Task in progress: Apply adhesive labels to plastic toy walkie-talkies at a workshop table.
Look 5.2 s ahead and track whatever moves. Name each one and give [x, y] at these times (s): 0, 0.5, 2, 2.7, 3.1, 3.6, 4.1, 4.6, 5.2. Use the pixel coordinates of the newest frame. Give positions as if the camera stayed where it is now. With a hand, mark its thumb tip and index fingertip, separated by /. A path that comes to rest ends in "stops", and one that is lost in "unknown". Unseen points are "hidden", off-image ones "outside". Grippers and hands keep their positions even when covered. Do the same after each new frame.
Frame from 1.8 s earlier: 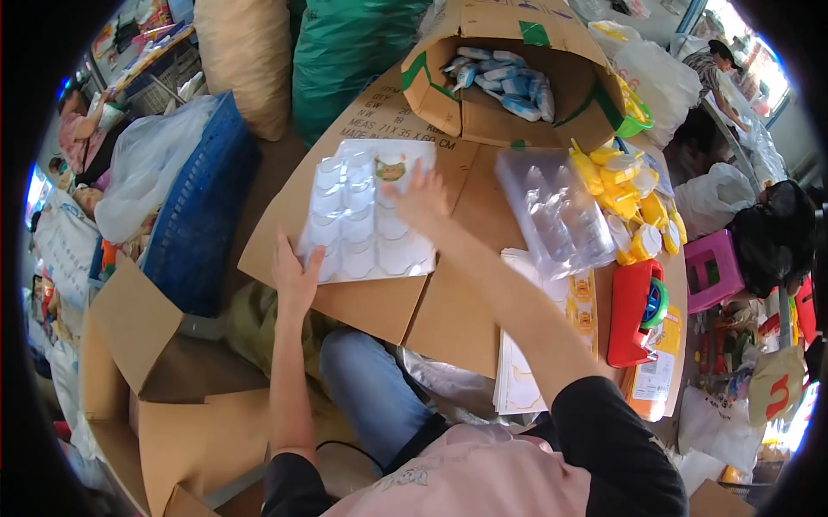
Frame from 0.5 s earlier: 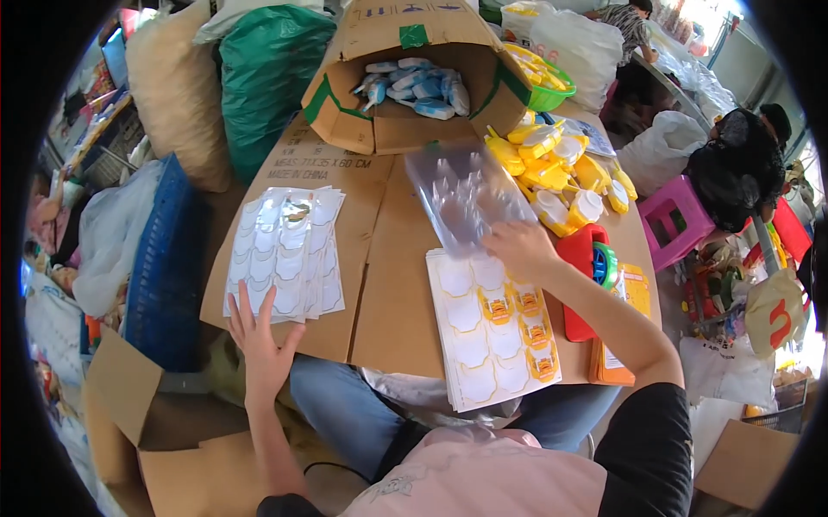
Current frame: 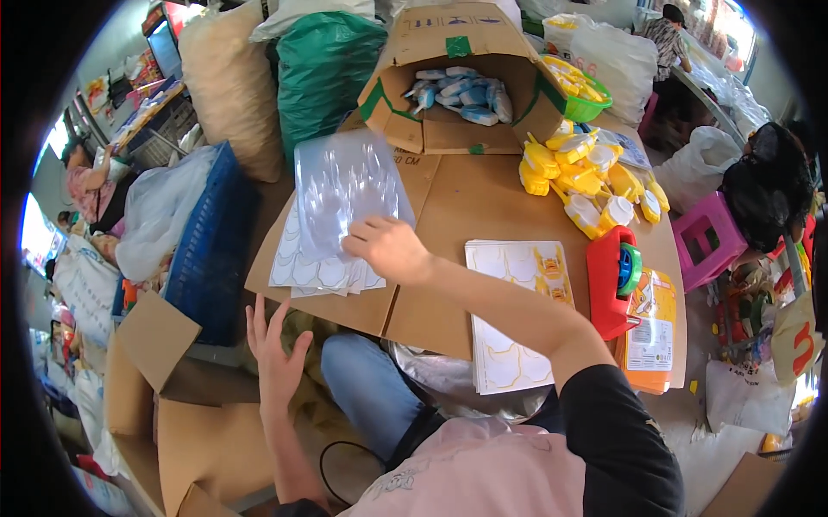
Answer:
clear plastic blister trays: [351, 191] [349, 214] stops
pile of yellow toy walkie-talkies: [591, 178] [591, 178] [568, 204] [578, 205] [566, 199] [553, 192] stops
yellow and white toy walkie-talkie: hidden hidden [528, 240] [506, 236] [471, 261] [503, 248] [497, 262] [450, 291] [461, 301]
partly used duck sticker sheet: [520, 314] [520, 314] [520, 314] [520, 314] [520, 314] [520, 314] [520, 314] [512, 334] [517, 336]
left hand: [305, 335]/[286, 303] [330, 324]/[323, 294] [571, 128]/[545, 118] [580, 167]/[570, 156] [545, 187]/[546, 170] [462, 223]/[453, 215] [485, 277]/[507, 244] [461, 277]/[417, 248] [459, 339]/[478, 271]
right hand: [361, 253]/[356, 248] [396, 235]/[385, 209] [653, 187]/[650, 192] [640, 184]/[631, 185] [607, 169]/[596, 169] [643, 179]/[637, 167] [557, 352]/[560, 322] [550, 406]/[539, 378] [560, 379]/[583, 346]

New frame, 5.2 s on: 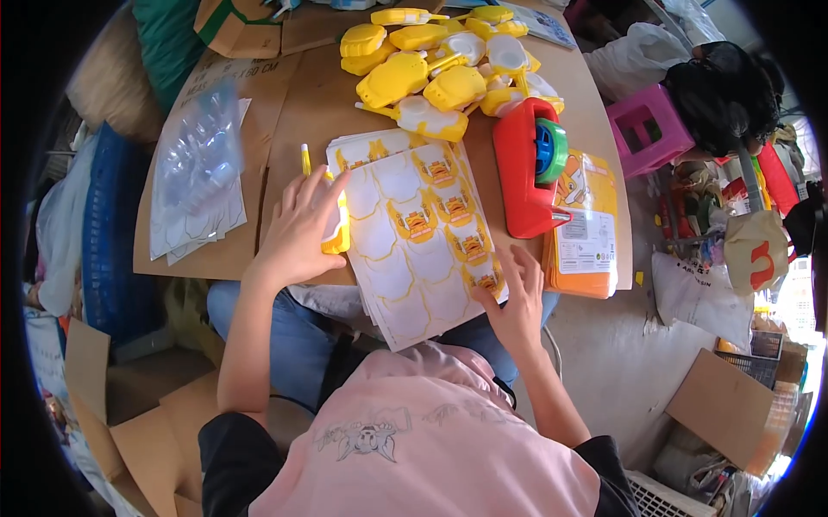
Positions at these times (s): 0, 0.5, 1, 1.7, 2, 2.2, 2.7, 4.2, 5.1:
yellow and white toy walkie-talkie: [331, 217] [338, 215] [302, 214] stops
partly used duck sticker sheet: [418, 243] [421, 242] [447, 234] [389, 275] [386, 282] [384, 283] [386, 289] [365, 287] [362, 333]
yellow duck sticker: hidden hidden hidden [384, 224] [374, 232] [371, 237] [378, 249] [385, 236] [275, 167]
left hand: [344, 261]/[348, 174] [364, 251]/[350, 181] [357, 219]/[306, 138] [359, 244]/[360, 238] [352, 240]/[356, 242] [352, 246]/[356, 234] [359, 251]/[359, 243] [327, 231]/[332, 237] [337, 308]/[336, 310]
right hand: [477, 291]/[501, 249] [450, 268]/[489, 210] [519, 250]/[518, 223] [385, 243]/[384, 219] [385, 241]/[381, 220] [379, 247]/[377, 228] [381, 251]/[383, 240] [382, 266]/[379, 232] [313, 249]/[288, 174]

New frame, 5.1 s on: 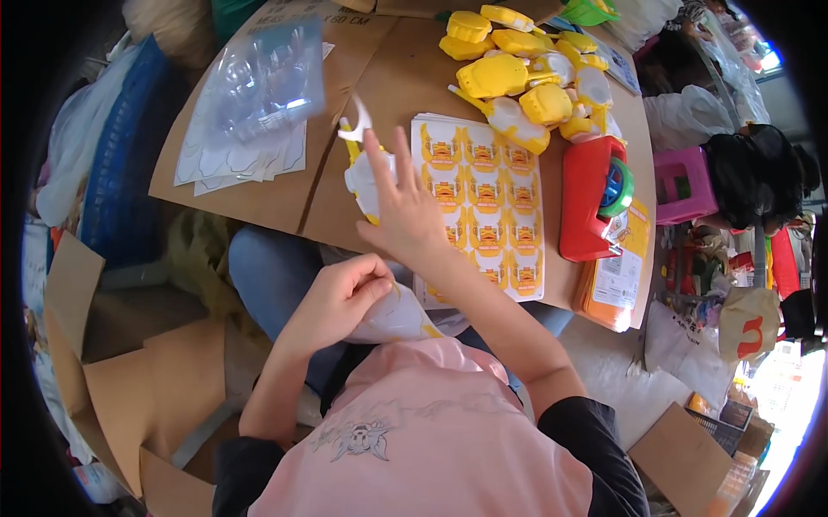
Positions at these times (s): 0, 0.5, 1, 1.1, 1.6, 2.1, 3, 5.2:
yellow and white toy walkie-talkie: [373, 185] [472, 227] [478, 222] [478, 222] [478, 222] [478, 222] [481, 229] [472, 232]
partly used duck sticker sheet: [395, 317] [417, 315] [448, 340] [449, 342] [445, 337] [441, 325] [441, 328] [441, 320]
yellow duck sticker: [356, 123] [544, 179] [488, 264] [484, 266] [477, 256] [475, 250] [487, 245] [474, 252]
left hand: [387, 287]/[384, 289] [431, 249]/[432, 243] [465, 268]/[458, 265] [462, 266]/[454, 267] [454, 264]/[449, 266] [452, 251]/[447, 258] [475, 279]/[441, 220] [455, 252]/[446, 259]
right hand: [368, 219]/[372, 134] [471, 257]/[527, 205] [512, 270]/[505, 267] [505, 275]/[500, 269] [501, 264]/[504, 262] [497, 244]/[502, 248] [512, 238]/[507, 243] [492, 244]/[497, 249]

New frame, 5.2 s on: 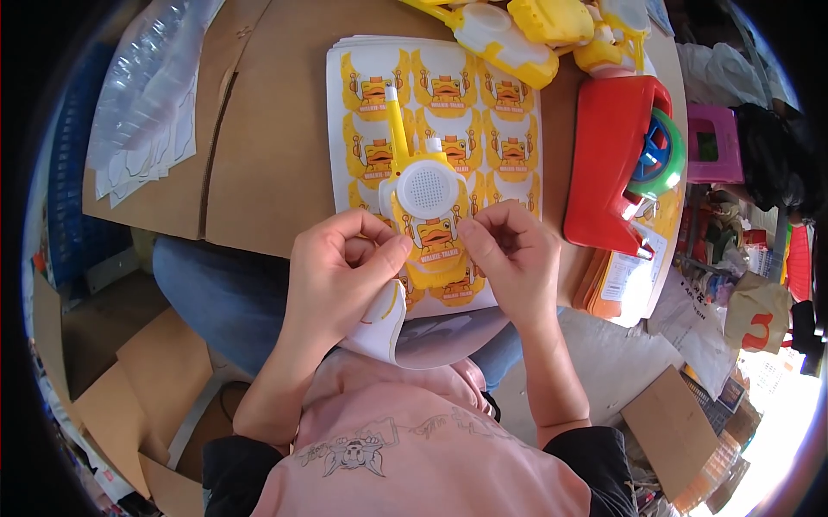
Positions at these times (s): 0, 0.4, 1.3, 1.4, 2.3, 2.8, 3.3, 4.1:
partly used duck sticker sheet: [392, 330] [391, 326] [390, 324] [390, 324] [397, 329] [376, 338] [334, 308] [334, 308]

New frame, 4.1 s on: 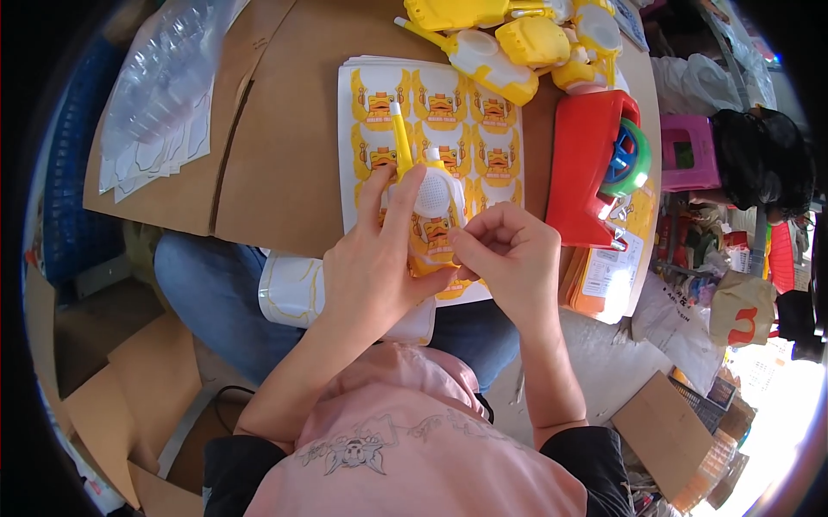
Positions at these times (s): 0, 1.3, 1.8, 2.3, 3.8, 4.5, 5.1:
partly used duck sticker sheet: [339, 301] [339, 301] [339, 301] [370, 327] [382, 332] [384, 318] [384, 321]
yellow duck sticker: [437, 234] [436, 231] [436, 231] [483, 225] [433, 232] stops
left hand: [445, 272]/[419, 172] [445, 269]/[418, 174] [444, 270]/[417, 173] [432, 284]/[384, 184] [403, 239]/[393, 240] [407, 241]/[396, 244] [405, 244]/[392, 248]
right hand: [455, 233]/[466, 237] [446, 233]/[460, 254] [451, 227]/[463, 250] [503, 231]/[497, 255] [465, 243]/[477, 242] [459, 246]/[471, 242] [456, 247]/[471, 245]

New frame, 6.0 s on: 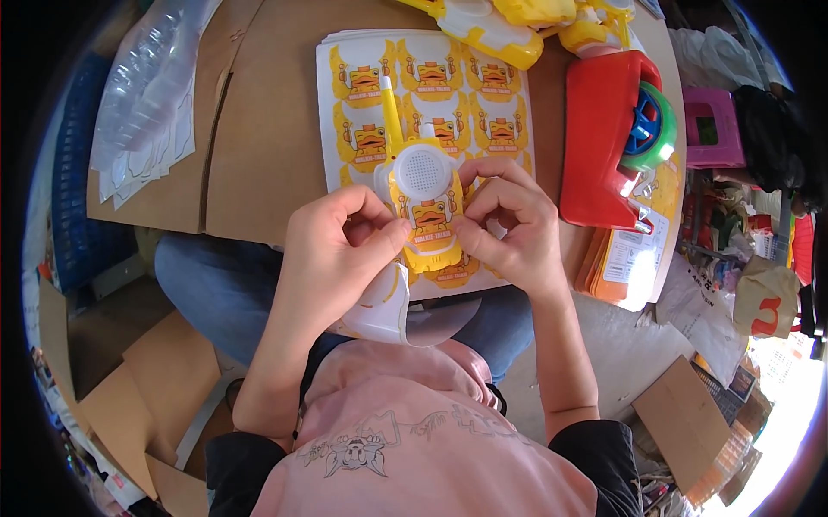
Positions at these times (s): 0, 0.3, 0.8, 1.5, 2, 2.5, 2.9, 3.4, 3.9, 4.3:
partly used duck sticker sheet: [388, 310] [390, 310] [387, 311] [384, 310] [384, 294] [376, 325] [318, 297] stops
left hand: [405, 226]/[388, 235] [407, 228]/[388, 235] [403, 232]/[385, 236] [404, 234]/[387, 235] [406, 206]/[388, 233] [410, 270]/[377, 206] [434, 273]/[385, 150] [433, 265]/[384, 149] [430, 263]/[391, 146] [428, 261]/[392, 147]
right hand: [455, 229]/[471, 226] [455, 229]/[473, 225] [459, 226]/[475, 223] [459, 224]/[473, 223] [457, 225]/[475, 224] [456, 223]/[471, 221] [467, 215]/[481, 206] [450, 224]/[465, 210] [459, 219]/[471, 211] [462, 216]/[475, 210]

